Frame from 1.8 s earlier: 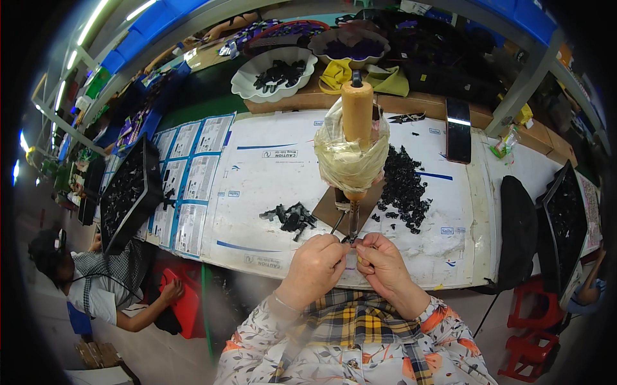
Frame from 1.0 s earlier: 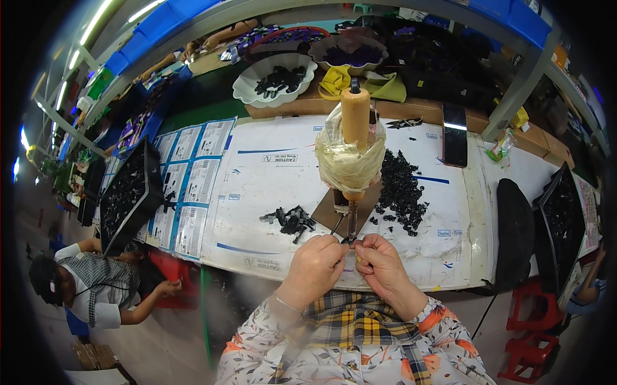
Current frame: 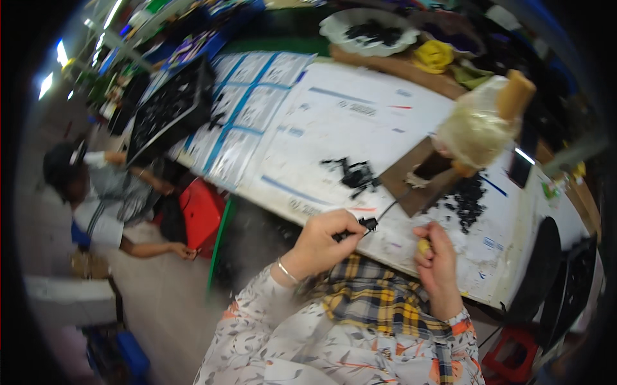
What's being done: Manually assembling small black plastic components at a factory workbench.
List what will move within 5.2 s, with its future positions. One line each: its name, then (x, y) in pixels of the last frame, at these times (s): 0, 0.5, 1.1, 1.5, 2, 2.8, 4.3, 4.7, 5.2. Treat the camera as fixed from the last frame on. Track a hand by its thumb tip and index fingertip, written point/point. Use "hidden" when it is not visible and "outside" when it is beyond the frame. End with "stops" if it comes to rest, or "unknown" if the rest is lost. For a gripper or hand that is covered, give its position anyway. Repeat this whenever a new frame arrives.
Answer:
black plastic component: (364, 226) (244, 249) hidden hidden hidden hidden hidden hidden hidden
small pile of long black plastic parts: (355, 176) (355, 176) (355, 176) (364, 182) (354, 189) stops
black plastic component: hidden hidden hidden hidden hidden (320, 197) (397, 237) (404, 244) (401, 247)
tiny black plastic clip: hidden hidden hidden hidden hidden (420, 241) hidden (411, 252) (407, 248)
left hand: (353, 234)/(355, 230) (241, 238)/(239, 235) (289, 194)/(291, 183) (362, 196)/(372, 175) (318, 193)/(322, 183) (313, 204)/(314, 197) (388, 237)/(389, 235) (395, 248)/(397, 245) (394, 251)/(396, 248)
right hand: (432, 230)/(429, 227) (446, 230)/(438, 225) (446, 228)/(435, 229) (443, 235)/(434, 232) (433, 236)/(428, 234) (421, 246)/(425, 239) (410, 249)/(412, 246) (411, 259)/(415, 255) (405, 260)/(407, 256)

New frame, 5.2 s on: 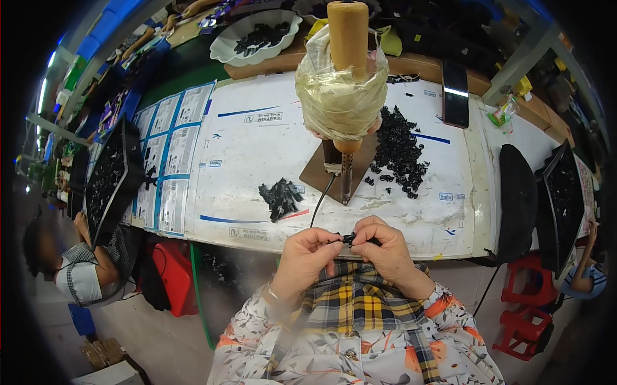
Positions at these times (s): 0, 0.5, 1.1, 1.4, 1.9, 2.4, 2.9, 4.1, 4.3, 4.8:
black plastic component: (345, 239) (343, 240) (356, 222) (355, 220) (344, 211) (337, 206) (339, 207) (262, 224) hidden hidden
left hand: (338, 245)/(340, 241) (339, 251)/(341, 247) (349, 237)/(351, 233) (350, 236)/(352, 235) (338, 228)/(342, 221) (333, 220)/(338, 214) (334, 221)/(340, 214) (256, 214)/(256, 215) (262, 220)/(260, 215) (277, 221)/(272, 209)
right hand: (355, 249)/(355, 245) (357, 245)/(357, 243) (362, 229)/(367, 223) (363, 227)/(370, 222) (359, 220)/(359, 216) (356, 217)/(357, 212) (357, 218)/(360, 212) (370, 217)/(363, 217) (367, 221)/(358, 221) (365, 225)/(361, 220)

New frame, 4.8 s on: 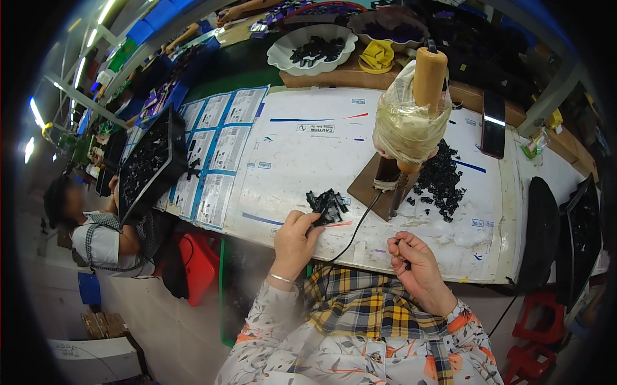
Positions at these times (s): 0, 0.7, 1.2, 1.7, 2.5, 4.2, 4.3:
black plastic component: hidden (318, 221) (306, 219) (310, 223) (331, 230) (378, 227) (378, 226)
left hand: (320, 228)/(317, 216) (314, 229)/(310, 225) (304, 227)/(302, 226) (306, 231)/(304, 231) (329, 235)/(330, 231) (373, 243)/(377, 238) (373, 242)/(377, 237)
right hand: (403, 242)/(400, 237) (404, 247)/(405, 240) (400, 256)/(403, 247) (402, 250)/(401, 243) (400, 249)/(403, 244) (390, 240)/(394, 235) (391, 239)/(394, 235)

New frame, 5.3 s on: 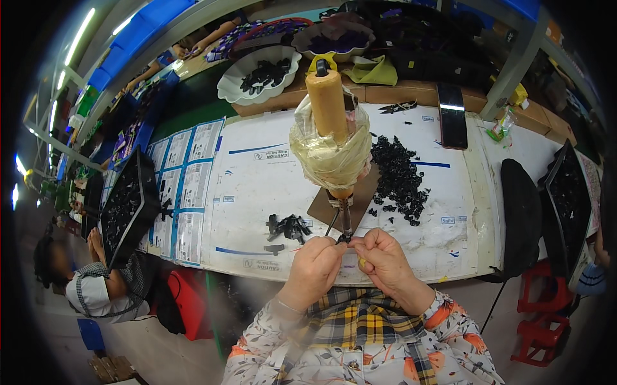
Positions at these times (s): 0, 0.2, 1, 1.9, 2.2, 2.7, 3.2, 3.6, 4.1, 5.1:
black plastic component: (344, 239) (344, 239) (276, 272) hidden hidden hidden hidden hidden hidden hidden
black plastic component: (274, 248) (274, 248) (274, 248) (275, 251) (274, 251) (322, 267) (340, 266) (347, 267) (351, 265) (345, 239)
tiny black plastic clip: hidden hidden hidden hidden (376, 247) (372, 257) (365, 266) (359, 266) (359, 263) hidden
left hand: (340, 256)/(344, 248) (340, 256)/(344, 248) (276, 260)/(272, 263) (282, 259)/(274, 253) (274, 257)/(267, 253) (319, 272)/(320, 267) (339, 271)/(340, 267) unknown
right hand: (359, 248)/(369, 247) (359, 248)/(370, 247) (382, 245)/(377, 240) (382, 245)/(370, 243) (384, 246)/(372, 239) (374, 260)/(375, 253) (369, 270)/(371, 260) (363, 277)/(364, 273) (364, 272)/(367, 268) (357, 246)/(364, 241)

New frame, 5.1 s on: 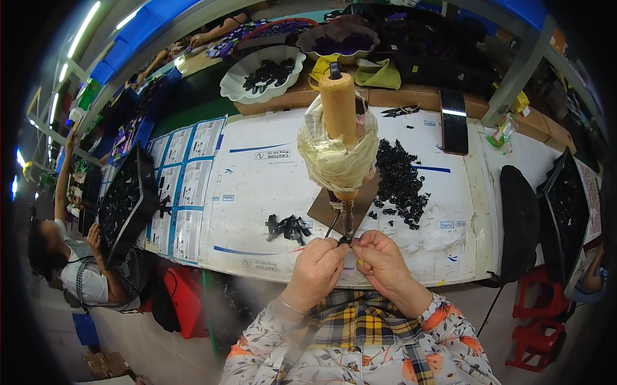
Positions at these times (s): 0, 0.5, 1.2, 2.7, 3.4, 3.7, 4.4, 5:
black plastic component: (345, 241) (307, 249) (263, 258) hidden hidden hidden hidden hidden
black plastic component: hidden hidden hidden (275, 254) (315, 265) (343, 268) (347, 270) (345, 241)
tiny black plastic clip: hidden hidden hidden (366, 261) (361, 268) (358, 271) (355, 268) hidden

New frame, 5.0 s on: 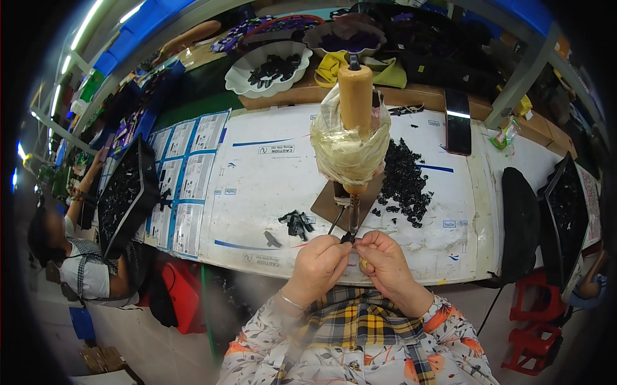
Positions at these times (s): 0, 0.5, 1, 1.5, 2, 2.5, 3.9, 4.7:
black plastic component: (348, 238) (349, 237) (349, 238) (333, 249) (250, 261) hidden hidden hidden
black plastic component: (272, 239) (272, 239) (272, 239) (272, 239) (272, 239) (267, 237) (345, 262) (345, 267)
left hand: (346, 251)/(348, 248) (348, 249)/(349, 246) (347, 250)/(348, 247) (331, 256)/(328, 254) (248, 246)/(244, 243) (272, 243)/(262, 242) (340, 267)/(341, 267) (347, 275)/(346, 272)
right hand: (361, 248)/(363, 244) (362, 245)/(367, 241) (362, 245)/(367, 242) (370, 245)/(367, 244) (387, 248)/(380, 243) (376, 250)/(365, 245) (364, 272)/(364, 267) (359, 273)/(361, 270)

